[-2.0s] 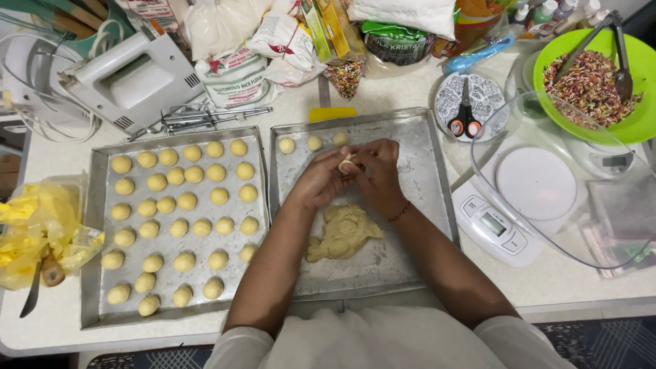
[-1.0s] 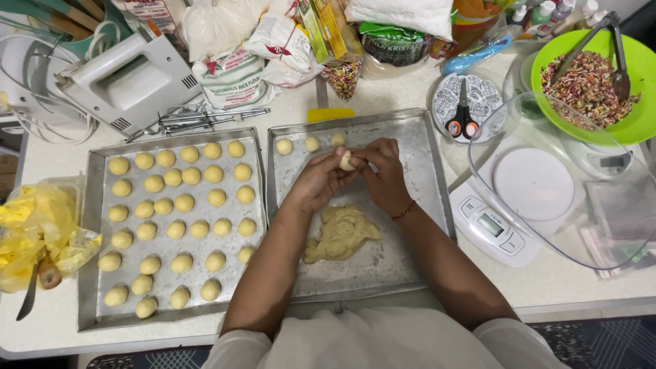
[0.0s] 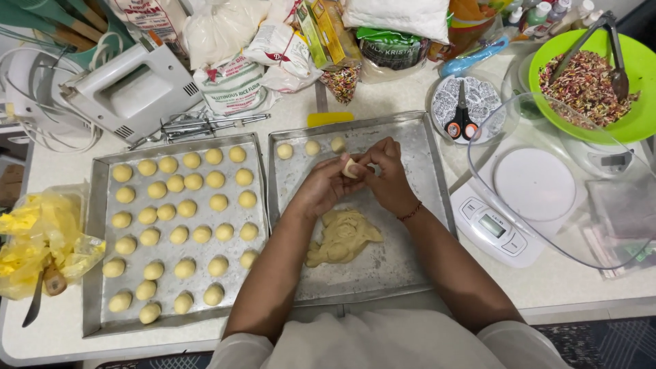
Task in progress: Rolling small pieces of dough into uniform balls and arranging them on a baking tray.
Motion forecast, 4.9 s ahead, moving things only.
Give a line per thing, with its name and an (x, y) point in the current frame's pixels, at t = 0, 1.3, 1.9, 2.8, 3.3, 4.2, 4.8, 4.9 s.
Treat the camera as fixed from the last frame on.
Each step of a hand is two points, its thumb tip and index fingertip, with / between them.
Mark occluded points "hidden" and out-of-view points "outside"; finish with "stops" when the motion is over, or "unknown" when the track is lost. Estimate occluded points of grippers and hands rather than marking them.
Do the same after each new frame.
small dough ball: (351, 168) (345, 173) (346, 167) (344, 165) (343, 165) (327, 149) (334, 151) (334, 152)
left hand: (347, 153)/(361, 157) (350, 157)/(351, 148) (346, 151)/(356, 156) (340, 147)/(346, 151) (357, 161)/(357, 161) (337, 151)/(334, 141) stops
right hand: (351, 164)/(359, 167) (344, 171)/(347, 161) (347, 164)/(357, 166) (348, 171)/(346, 147) (346, 172)/(345, 153) (365, 177)/(361, 172) (345, 204)/(343, 200) (347, 180)/(349, 172)

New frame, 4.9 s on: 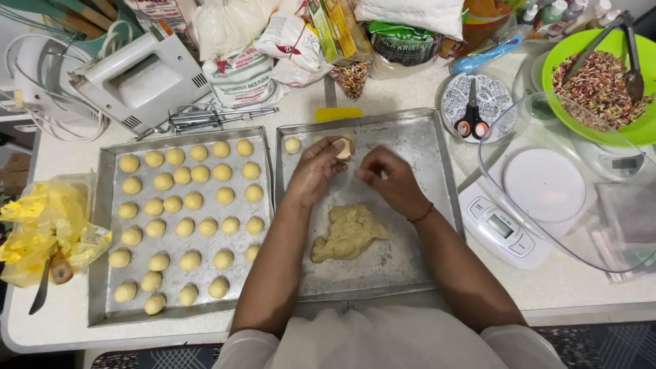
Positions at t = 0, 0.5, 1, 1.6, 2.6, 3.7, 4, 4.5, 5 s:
small dough ball: (343, 149) (363, 162) (361, 166) (360, 154) (359, 160) (355, 162) (357, 166) (354, 164) (358, 160)
left hand: (343, 144)/(346, 139) (358, 149)/(369, 147) (361, 158)/(367, 152) (353, 148)/(363, 146) (355, 147)/(367, 153) (359, 154)/(362, 145) (359, 147)/(367, 144) (359, 156)/(367, 147) (357, 148)/(372, 147)
right hand: (356, 177)/(358, 169) (371, 155)/(368, 144) (358, 167)/(370, 154) (366, 159)/(369, 136) (364, 157)/(363, 152) (353, 164)/(359, 152) (362, 159)/(360, 156) (359, 162)/(361, 151) (372, 151)/(367, 136)

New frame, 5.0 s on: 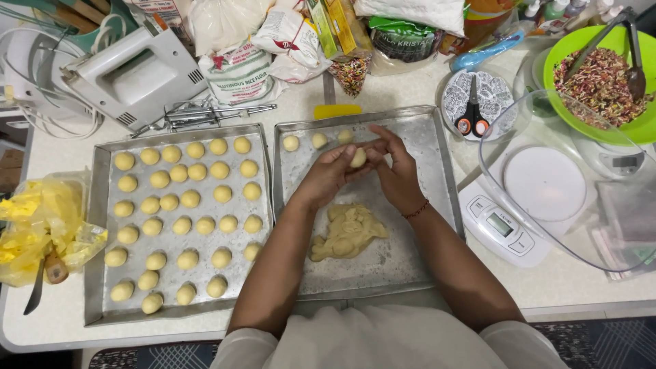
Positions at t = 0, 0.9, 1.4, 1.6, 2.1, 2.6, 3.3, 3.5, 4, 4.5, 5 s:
small dough ball: (357, 158) (357, 153) (362, 152) (364, 152) (371, 148) (350, 151) (359, 157) (347, 172) hidden hidden hidden
left hand: (355, 146)/(371, 145) (335, 137)/(367, 132) (354, 143)/(359, 139) (355, 148)/(360, 142) (355, 146)/(362, 145) (345, 137)/(353, 137) (360, 149)/(358, 145) (318, 131)/(360, 135) (291, 140)/(347, 121) (285, 140)/(338, 119) (279, 139)/(333, 118)
right hand: (371, 149)/(365, 134) (372, 146)/(369, 164) (363, 153)/(372, 157) (362, 156)/(377, 154) (380, 142)/(377, 156) (356, 163)/(353, 137) (352, 166)/(367, 136) (347, 169)/(351, 156) (322, 197)/(311, 169) (322, 196)/(306, 174) (328, 194)/(319, 170)

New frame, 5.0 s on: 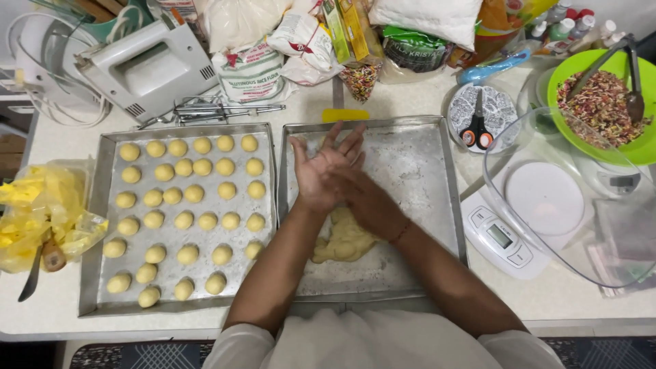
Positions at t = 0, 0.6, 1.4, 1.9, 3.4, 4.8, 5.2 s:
small dough ball: hidden (353, 176) (341, 180) (346, 181) (354, 177) (339, 184) (340, 180)
left hand: (288, 138)/(342, 121) (304, 139)/(358, 127) (287, 139)/(339, 121) (293, 141)/(349, 122) (301, 141)/(356, 127) (287, 141)/(339, 122) (299, 144)/(348, 126)
right hand: (333, 196)/(326, 172) (341, 182)/(341, 150) (337, 191)/(330, 164) (339, 192)/(337, 166) (346, 180)/(340, 156) (337, 195)/(327, 174) (332, 201)/(318, 180)

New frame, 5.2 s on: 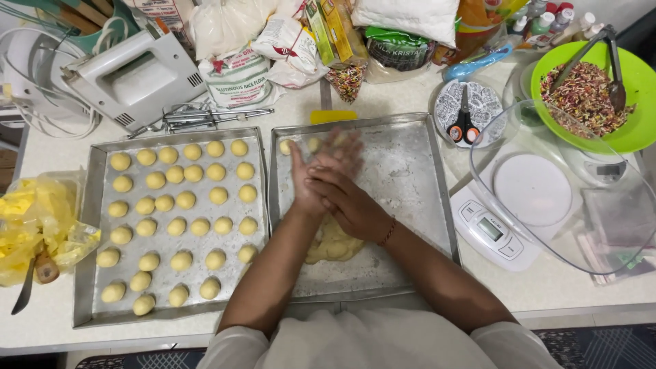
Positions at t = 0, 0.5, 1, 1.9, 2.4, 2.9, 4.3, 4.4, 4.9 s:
small dough ball: (330, 179) (331, 175) (333, 170) (332, 174) (369, 141) (360, 138) stops
large lump of dough: (335, 241) (335, 241) (335, 241) (335, 241) (335, 241) (335, 241) (362, 228) (361, 230) (355, 229)
left hand: (288, 145)/(336, 125) (299, 141)/(347, 127) (296, 138)/(354, 130) (286, 135)/(343, 118) (263, 135)/(310, 119) (267, 135)/(309, 122) (361, 244)/(364, 206) (360, 238)/(364, 210) (361, 236)/(368, 223)
right hand: (322, 200)/(307, 179) (325, 193)/(312, 170) (352, 168)/(347, 140) (342, 175)/(335, 156) (368, 144)/(372, 138) (360, 141)/(364, 133) (361, 238)/(366, 220) (353, 237)/(363, 224) (379, 233)/(374, 225)

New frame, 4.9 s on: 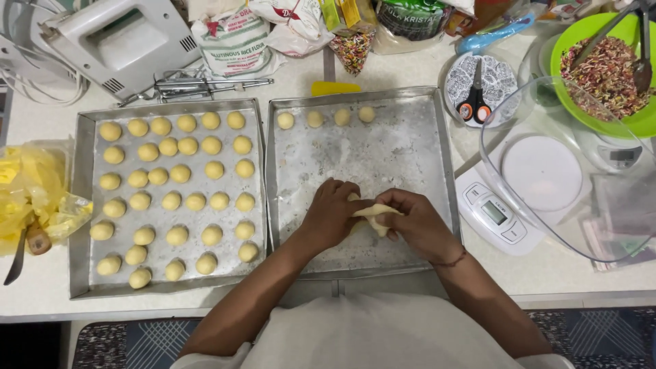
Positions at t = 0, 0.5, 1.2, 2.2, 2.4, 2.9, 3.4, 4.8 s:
large lump of dough: (355, 212) (358, 215) (352, 213) (350, 212) (350, 213) (342, 217) stops
small ragged piece of dough: (381, 216) (527, 173) (521, 186) (392, 209) (389, 208) (369, 152) (341, 158) (342, 169)
left hand: (360, 219)/(368, 206) (365, 230)/(371, 196) (358, 222)/(346, 157) (356, 215)/(346, 161) (358, 217)/(347, 163) (345, 168)/(350, 148) (332, 141)/(351, 155) (339, 148)/(358, 150)
right hand: (379, 217)/(375, 209) (539, 174)/(563, 165) (525, 197)/(523, 185) (374, 213)/(370, 211) (388, 204)/(381, 200) (374, 166)/(386, 134) (345, 170)/(350, 148) (349, 174)/(346, 169)

